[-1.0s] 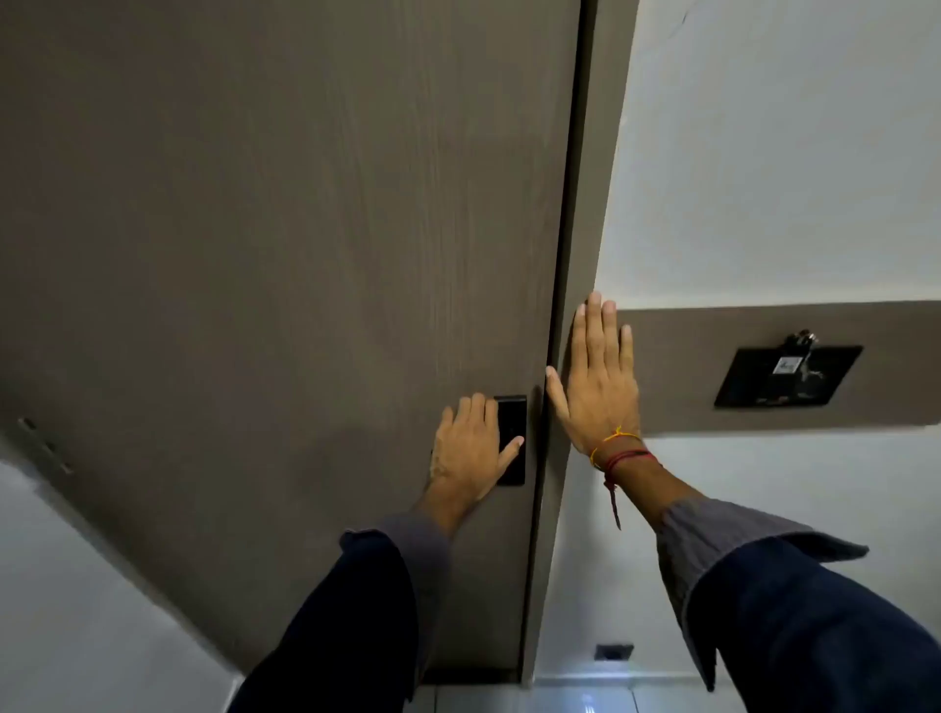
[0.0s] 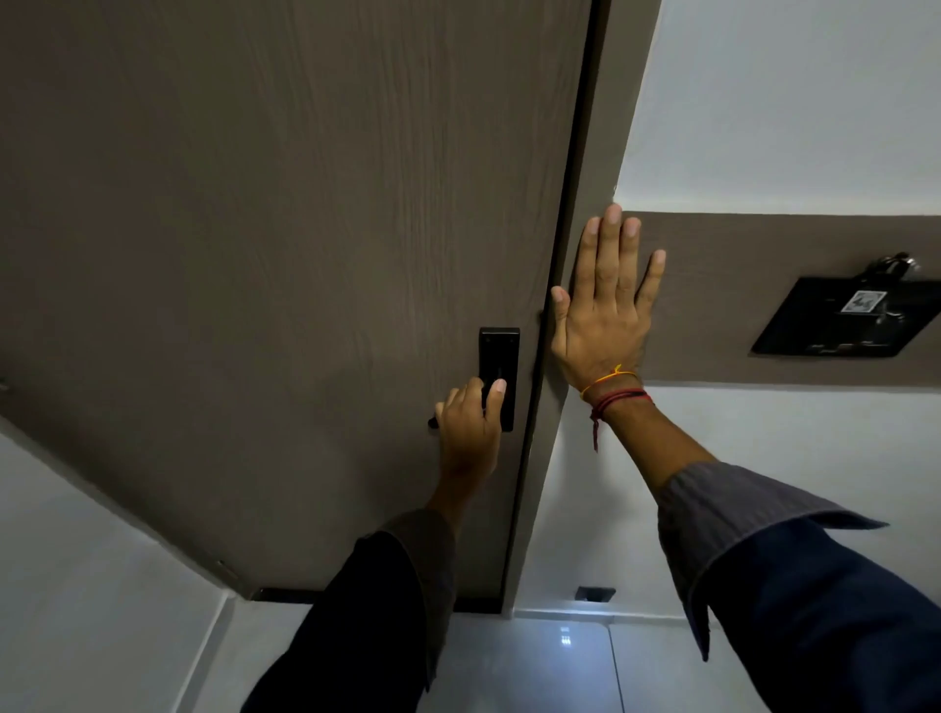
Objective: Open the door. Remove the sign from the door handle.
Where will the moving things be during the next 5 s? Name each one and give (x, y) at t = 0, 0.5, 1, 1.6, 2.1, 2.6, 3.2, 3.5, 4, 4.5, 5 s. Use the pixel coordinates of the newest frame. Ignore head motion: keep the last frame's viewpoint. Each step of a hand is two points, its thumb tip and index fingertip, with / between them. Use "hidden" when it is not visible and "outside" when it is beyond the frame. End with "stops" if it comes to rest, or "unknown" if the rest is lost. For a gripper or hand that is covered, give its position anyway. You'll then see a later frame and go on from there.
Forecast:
brown wooden door: (324, 279) (320, 298) (322, 321) (310, 360) (278, 391) (276, 458) (225, 571) (176, 640) (154, 680) (207, 659) (207, 659)
left hand: (492, 383)/(492, 405) (496, 390)/(489, 412) (508, 421)/(470, 427) (504, 476)/(448, 459) (483, 545)/(413, 503) (457, 642)/(393, 614) outside outside outside outside (674, 551)/(663, 556)
right hand: (563, 280)/(605, 227) (564, 282)/(608, 228) (568, 296)/(598, 230) (559, 340)/(593, 264) (572, 364)/(610, 280) (529, 459)/(527, 359) (449, 677)/(399, 610) (405, 633)/(391, 624) (353, 568)/(344, 586) (444, 514)/(489, 544) (675, 477)/(683, 493)

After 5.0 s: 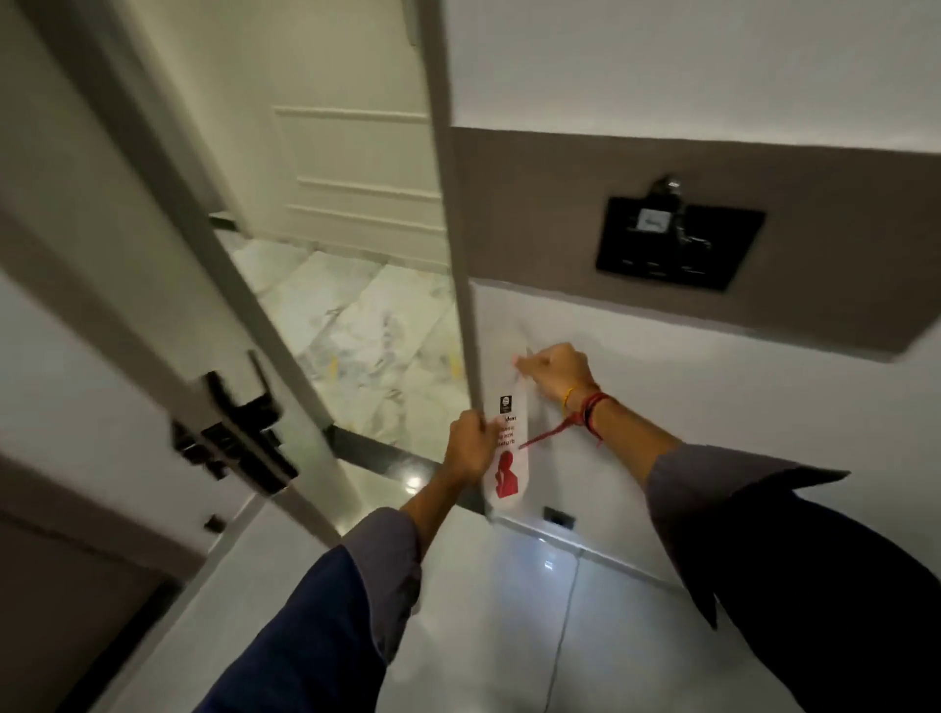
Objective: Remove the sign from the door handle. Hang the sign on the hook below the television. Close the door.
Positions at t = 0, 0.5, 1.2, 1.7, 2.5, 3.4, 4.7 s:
brown wooden door: (132, 316) (132, 316) (132, 316) (132, 316) (132, 316) (122, 306) (282, 178)
white do-not-disturb sign: (509, 434) (920, 557) outside outside outside hidden hidden
left hand: (501, 419)/(501, 426) (823, 551)/(821, 556) outside outside (690, 484)/(672, 448) (182, 462)/(167, 429) (418, 302)/(392, 293)
right hand: (513, 362)/(526, 381) (881, 593)/(879, 597) outside outside (757, 467)/(744, 439) (156, 470)/(109, 404) (414, 232)/(395, 199)

